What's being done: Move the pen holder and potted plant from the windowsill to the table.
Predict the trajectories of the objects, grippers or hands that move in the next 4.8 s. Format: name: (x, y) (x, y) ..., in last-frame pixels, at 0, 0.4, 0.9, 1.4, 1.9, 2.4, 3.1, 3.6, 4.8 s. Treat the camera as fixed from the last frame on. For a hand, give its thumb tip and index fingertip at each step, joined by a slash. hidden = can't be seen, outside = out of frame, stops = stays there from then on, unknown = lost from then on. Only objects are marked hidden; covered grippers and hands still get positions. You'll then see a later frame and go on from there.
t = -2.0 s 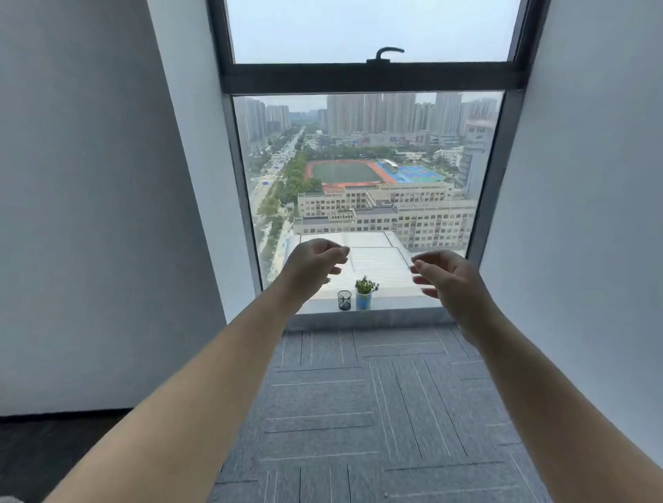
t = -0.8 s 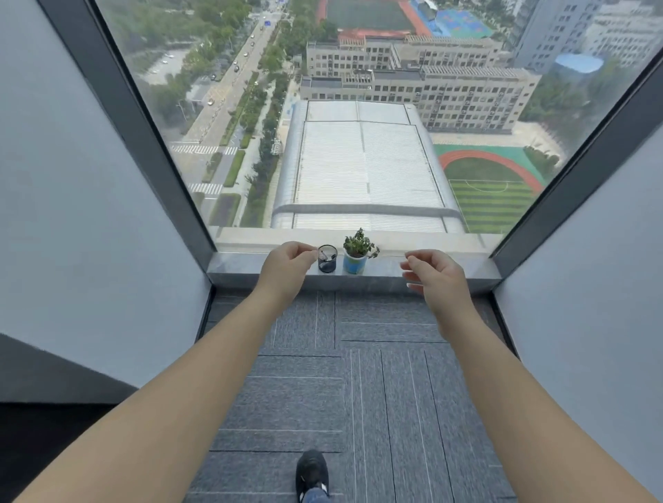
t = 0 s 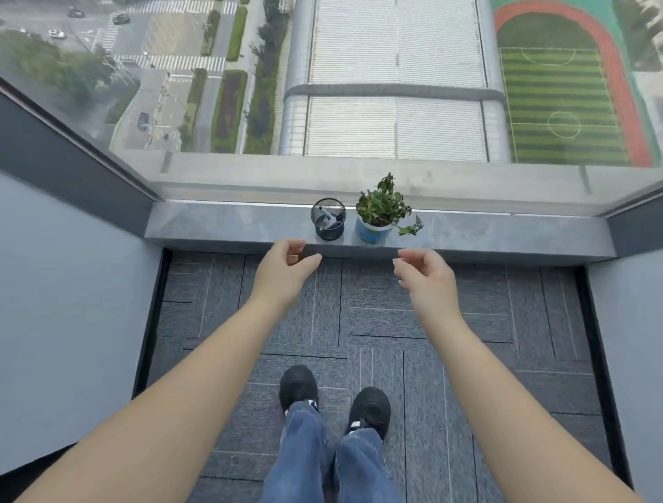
black mesh pen holder: (328, 219) (328, 219) (328, 217) (327, 219) (315, 225) (269, 163) hidden hidden hidden
plant in blue pot: (378, 216) (378, 216) (379, 212) (374, 213) (370, 216) (416, 99) hidden hidden hidden
left hand: (317, 252)/(307, 239) (328, 243)/(308, 227) (341, 236)/(319, 211) (340, 233)/(319, 211) (331, 237)/(306, 216) (306, 182)/(242, 133) unknown
right hand: (394, 258)/(394, 249) (372, 248)/(382, 239) (361, 233)/(387, 217) (356, 229)/(382, 218) (352, 234)/(381, 222) (361, 185)/(436, 130) unknown

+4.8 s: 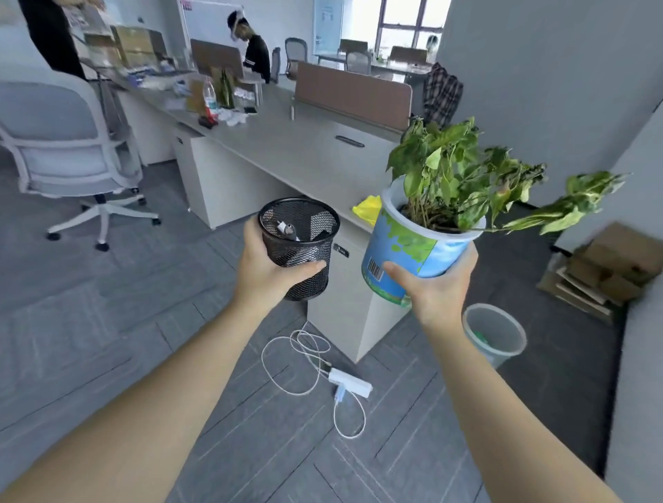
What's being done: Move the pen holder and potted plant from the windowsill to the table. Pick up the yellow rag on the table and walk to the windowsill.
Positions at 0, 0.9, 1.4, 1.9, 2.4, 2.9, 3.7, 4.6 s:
black mesh pen holder: (299, 246) (304, 165) (313, 171) (318, 168) (318, 170) (318, 170) (318, 170) hidden
plant in blue pot: (428, 219) (358, 145) (348, 155) (346, 160) (347, 161) (347, 161) (347, 161) hidden
yellow rag: (369, 209) (369, 209) (369, 209) (369, 209) (369, 209) (369, 209) (408, 203) outside
left hand: (327, 268)/(283, 219) (315, 165)/(295, 151) (319, 171)/(307, 161) (321, 168)/(315, 160) (319, 176)/(316, 175) (366, 200)/(363, 202) (411, 195)/(411, 194) outside
right hand: (382, 268)/(441, 229) (339, 170)/(363, 158) (333, 177)/(352, 165) (332, 178)/(350, 168) (353, 183)/(358, 183) (391, 210)/(409, 220) (431, 210)/(437, 213) outside

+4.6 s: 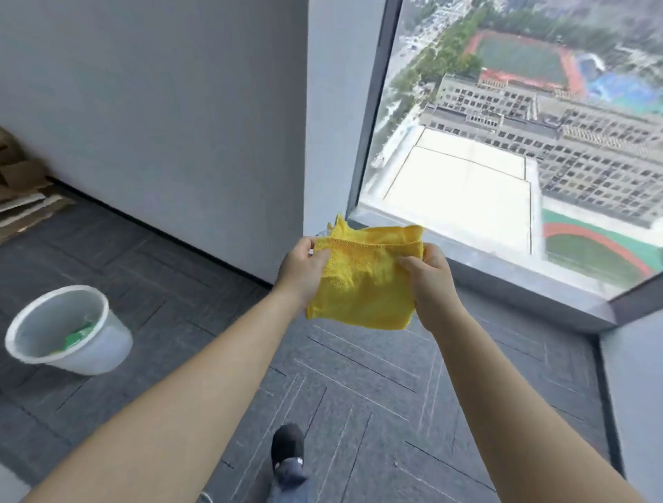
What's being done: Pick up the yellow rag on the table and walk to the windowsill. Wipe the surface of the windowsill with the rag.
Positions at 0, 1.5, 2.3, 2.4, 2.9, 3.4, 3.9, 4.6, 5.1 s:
yellow rag: (366, 275) (395, 209) (382, 227) (383, 227) (379, 226) (381, 226) (372, 224) (365, 219) (367, 224)
left hand: (327, 247)/(336, 247) (385, 200)/(387, 199) (370, 216)/(370, 214) (366, 216)/(367, 214) (354, 219)/(353, 217) (351, 217)/(352, 217) (349, 214)/(350, 216) stops
right hand: (396, 256)/(398, 246) (408, 205)/(409, 200) (384, 220)/(386, 214) (376, 222)/(378, 215) (367, 220)/(374, 214) (367, 220)/(377, 215) (362, 222)/(360, 216) (355, 215)/(357, 209) (357, 225)/(355, 217)

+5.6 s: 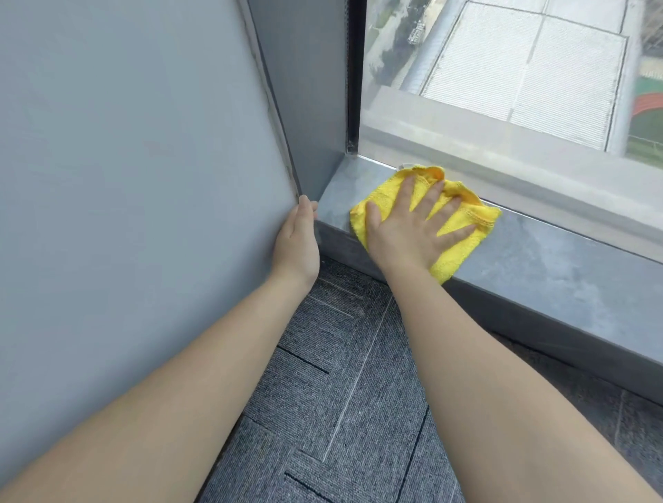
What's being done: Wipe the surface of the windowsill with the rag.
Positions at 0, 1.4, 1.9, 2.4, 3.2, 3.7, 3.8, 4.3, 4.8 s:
yellow rag: (423, 221) (551, 290) (512, 256) (592, 306) (603, 323) (645, 303) (638, 301) outside outside
left hand: (301, 198)/(316, 200) (426, 200)/(443, 214) (439, 225)/(434, 210) (471, 229)/(473, 214) (523, 254)/(508, 230) (532, 267)/(494, 243) (537, 271)/(499, 243) (605, 304)/(593, 273) (621, 315)/(599, 282)
right hand: (372, 202)/(409, 175) (500, 275)/(520, 241) (465, 232)/(494, 202) (532, 283)/(584, 258) (553, 315)/(564, 269) (596, 259)/(662, 257) (589, 267)/(645, 249) (659, 338)/outside (659, 298)/outside

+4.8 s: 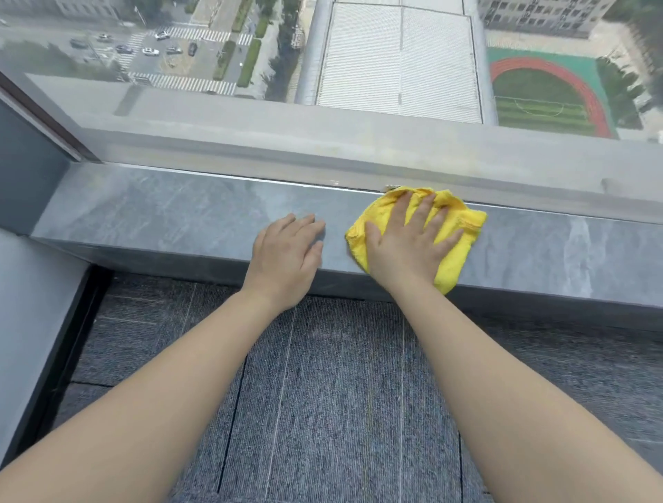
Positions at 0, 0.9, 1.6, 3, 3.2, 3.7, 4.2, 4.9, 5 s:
yellow rag: (416, 236) (439, 244) (492, 260) (541, 251) (564, 264) (604, 272) (635, 276) (662, 261) outside
left hand: (318, 243)/(322, 220) (299, 230)/(302, 212) (338, 235)/(339, 215) (465, 237)/(452, 218) (505, 240)/(487, 227) (494, 250)/(494, 225) (546, 241)/(508, 230) (602, 256)/(552, 233) (617, 257)/(565, 235)
right hand: (370, 220)/(409, 190) (385, 217)/(438, 200) (446, 251)/(468, 218) (491, 228)/(533, 206) (531, 263)/(517, 223) (558, 229)/(616, 229) (604, 278)/(573, 235) (616, 234)/outside (620, 249)/(653, 217)

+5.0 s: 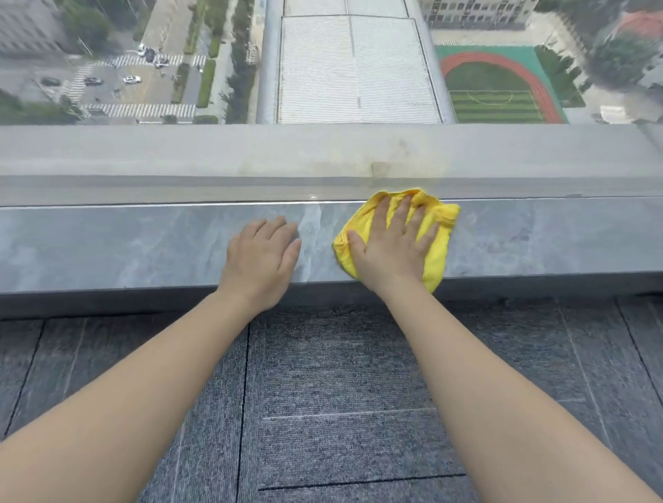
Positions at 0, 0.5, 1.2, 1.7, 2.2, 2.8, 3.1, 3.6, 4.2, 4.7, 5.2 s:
yellow rag: (397, 238) (472, 248) (479, 246) (557, 238) (556, 241) (614, 238) (607, 233) outside outside outside outside
left hand: (300, 239)/(296, 222) (379, 236)/(366, 219) (430, 237)/(409, 212) (464, 244)/(444, 221) (504, 216)/(472, 209) (548, 225)/(521, 208) (565, 225)/(526, 200) (620, 234)/(567, 207) outside/(618, 206) (643, 228)/(601, 207) outside
right hand: (352, 228)/(387, 194) (425, 251)/(449, 211) (433, 244)/(436, 207) (506, 214)/(547, 196) (522, 239)/(510, 204) (572, 204)/(626, 203) (566, 222)/(590, 190) (631, 226)/(662, 200) outside outside outside

